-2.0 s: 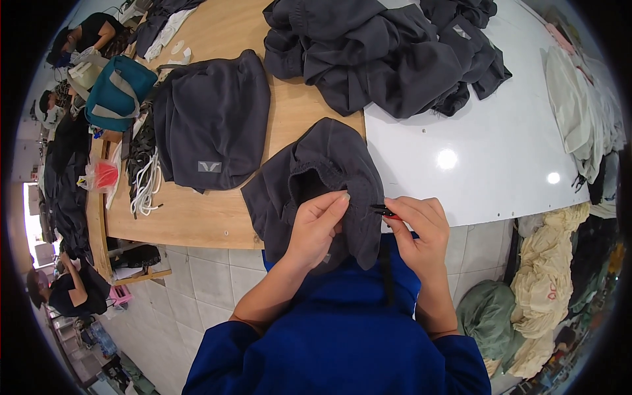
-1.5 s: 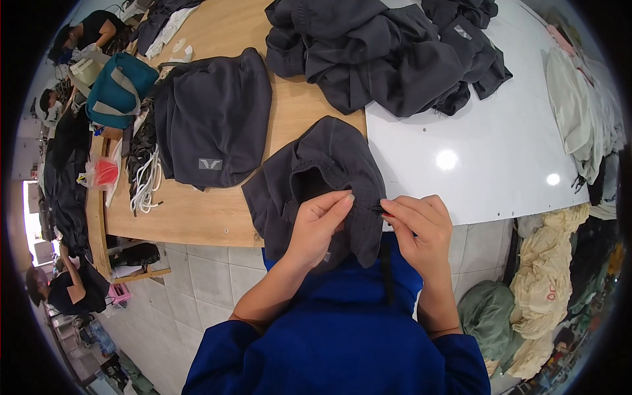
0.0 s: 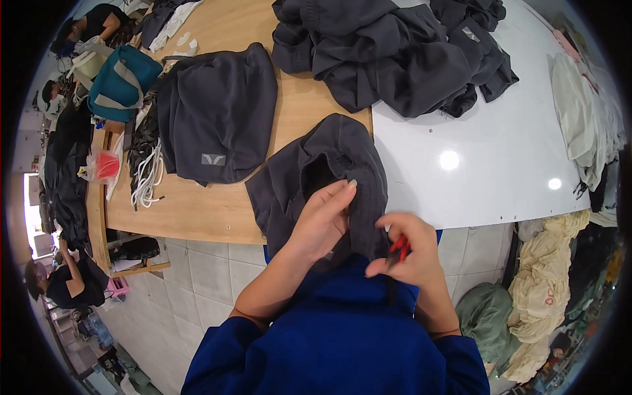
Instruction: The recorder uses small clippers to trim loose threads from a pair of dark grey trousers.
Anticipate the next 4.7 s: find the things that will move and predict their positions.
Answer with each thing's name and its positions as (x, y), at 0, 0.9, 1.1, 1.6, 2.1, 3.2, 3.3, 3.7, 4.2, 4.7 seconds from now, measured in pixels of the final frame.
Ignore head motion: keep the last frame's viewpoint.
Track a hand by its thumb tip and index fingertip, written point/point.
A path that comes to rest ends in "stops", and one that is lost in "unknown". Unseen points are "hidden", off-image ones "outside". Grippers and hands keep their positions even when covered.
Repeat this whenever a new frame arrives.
dark grey trousers: (321, 179) (320, 180) (320, 180) (319, 180) (319, 180) (320, 181) (319, 181) (321, 183) (298, 162) (317, 174)
red-handled thread clippers: (398, 250) (386, 218) (386, 218) (383, 218) (384, 217) (382, 218) (384, 218) (411, 215) (428, 218) (403, 208)
left hand: (350, 181)/(367, 185) (354, 189)/(354, 205) (354, 192)/(357, 206) (354, 192)/(355, 210) (355, 194)/(353, 212) (356, 194)/(351, 212) (356, 193)/(354, 210) (348, 180)/(369, 183) (281, 157)/(308, 135) (345, 189)/(355, 178)
right hand: (364, 261)/(377, 228) (382, 227)/(388, 203) (381, 227)/(387, 205) (382, 226)/(388, 206) (381, 228)/(387, 206) (381, 227)/(388, 207) (386, 226)/(391, 205) (405, 220)/(411, 196) (421, 226)/(430, 195) (395, 214)/(408, 184)

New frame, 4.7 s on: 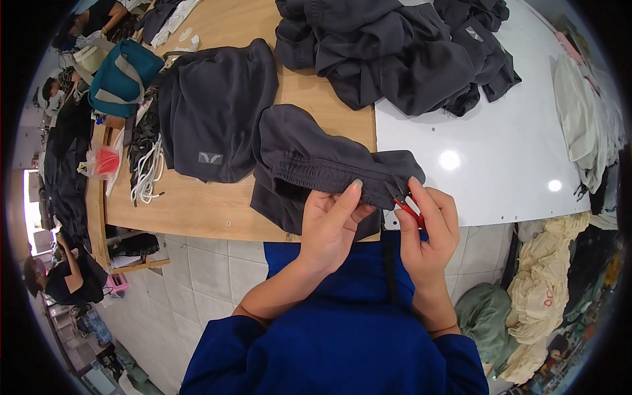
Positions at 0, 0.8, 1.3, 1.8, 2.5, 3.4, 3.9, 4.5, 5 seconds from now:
red-handled thread clippers: (407, 205) (405, 207) (406, 206) (401, 206) (404, 213) (402, 219) (401, 219) (397, 222) (394, 225)
right hand: (398, 211)/(413, 181) (399, 211)/(411, 186) (396, 213)/(408, 188) (395, 214)/(405, 192) (396, 219)/(406, 195) (394, 221)/(404, 199) (395, 222)/(402, 200) (388, 223)/(397, 203) (386, 226)/(398, 210)

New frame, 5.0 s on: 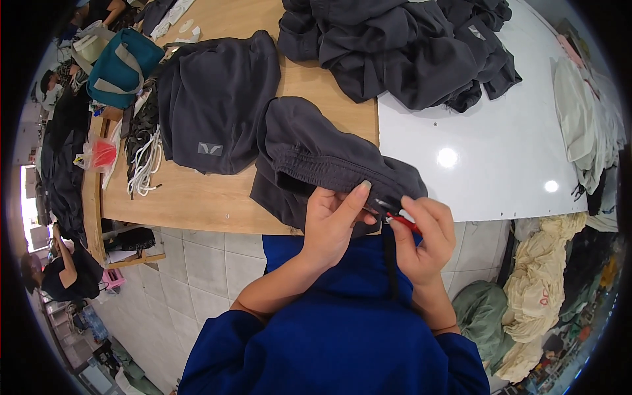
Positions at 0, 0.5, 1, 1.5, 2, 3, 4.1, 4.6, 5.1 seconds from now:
red-handled thread clippers: (399, 217) (408, 216) (419, 210) (409, 218) (416, 215) (404, 212) (380, 253) (396, 210) (398, 212)
right hand: (390, 218)/(404, 201) (400, 219)/(411, 200) (411, 217)/(424, 194) (402, 219)/(409, 197) (408, 222)/(417, 198) (400, 218)/(407, 200) (383, 261)/(379, 240) (400, 217)/(404, 199) (397, 221)/(403, 202)

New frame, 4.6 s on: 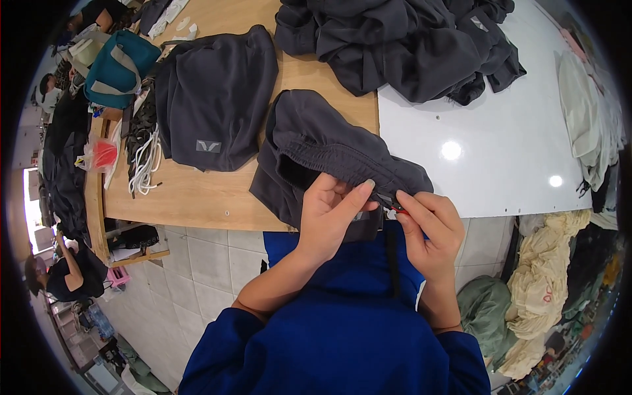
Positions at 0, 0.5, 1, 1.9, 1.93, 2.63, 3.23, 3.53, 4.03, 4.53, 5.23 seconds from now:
dark grey trousers: (326, 163) (325, 163) (325, 163) (327, 161) (328, 162) (336, 156) (333, 167) (340, 183) (344, 182) (338, 176) (334, 179)
red-handled thread clippers: (395, 207) (397, 209) (396, 212) (423, 201) (423, 199) (433, 209) (431, 202) (441, 197) (450, 192) (431, 202) (405, 212)
left hand: (363, 186)/(364, 167) (352, 181)/(365, 170) (352, 178)/(369, 169) (365, 196)/(365, 172) (364, 197)/(363, 174) (373, 178)/(371, 182) (359, 188)/(369, 177) (377, 217)/(377, 194) (365, 203)/(371, 201) (386, 213)/(387, 206) (374, 224)/(369, 204)
right hand: (400, 215)/(403, 196) (397, 218)/(402, 199) (390, 217)/(400, 196) (397, 201)/(407, 184) (398, 199)/(407, 183) (390, 199)/(419, 181) (408, 213)/(403, 210) (423, 219)/(416, 217) (415, 184)/(409, 179) (398, 189)/(389, 186) (375, 206)/(373, 196)

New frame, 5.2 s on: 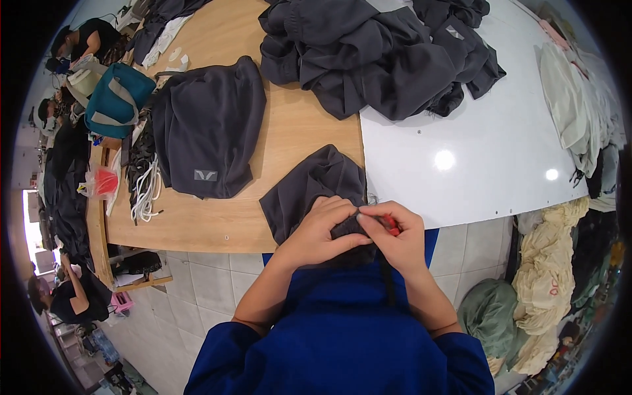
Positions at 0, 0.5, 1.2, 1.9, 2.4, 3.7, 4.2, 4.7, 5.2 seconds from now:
red-handled thread clippers: (391, 225) (396, 207) (394, 229) (401, 232) (403, 252) (373, 244) (369, 245) (372, 246) (376, 247)
left hand: (363, 240)/(357, 221) (361, 235)/(351, 222) (321, 227)/(329, 214) (346, 246)/(349, 238) (350, 233)/(353, 221) (345, 247)/(348, 238) stops
right hand: (362, 223)/(360, 213) (381, 203)/(378, 204) (399, 232)/(390, 210) (378, 246)/(381, 217) (370, 236)/(375, 225) (370, 250)/(376, 228) (363, 256)/(369, 230) (368, 254)/(374, 232) (369, 253)/(374, 228)

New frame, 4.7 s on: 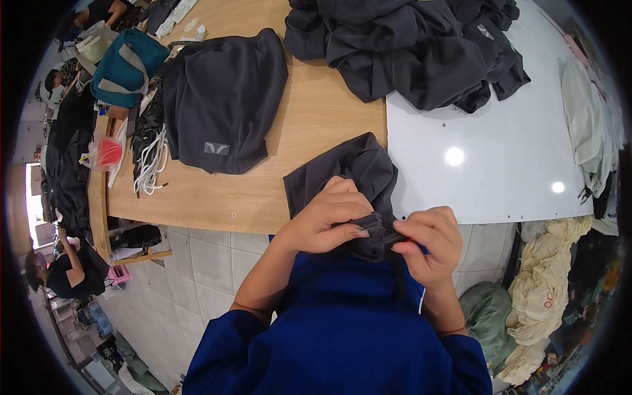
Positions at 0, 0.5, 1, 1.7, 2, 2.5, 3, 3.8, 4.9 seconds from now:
red-handled thread clippers: (394, 238) (398, 239) (391, 238) (402, 253) (408, 255) (409, 228) (395, 237) stops
right hand: (389, 246)/(399, 224) (389, 245)/(398, 220) (385, 248)/(394, 223) (374, 242)/(387, 218) (381, 234)/(385, 221) (392, 234)/(403, 207) (386, 242)/(397, 216) (387, 243)/(400, 217) (389, 241)/(399, 225)

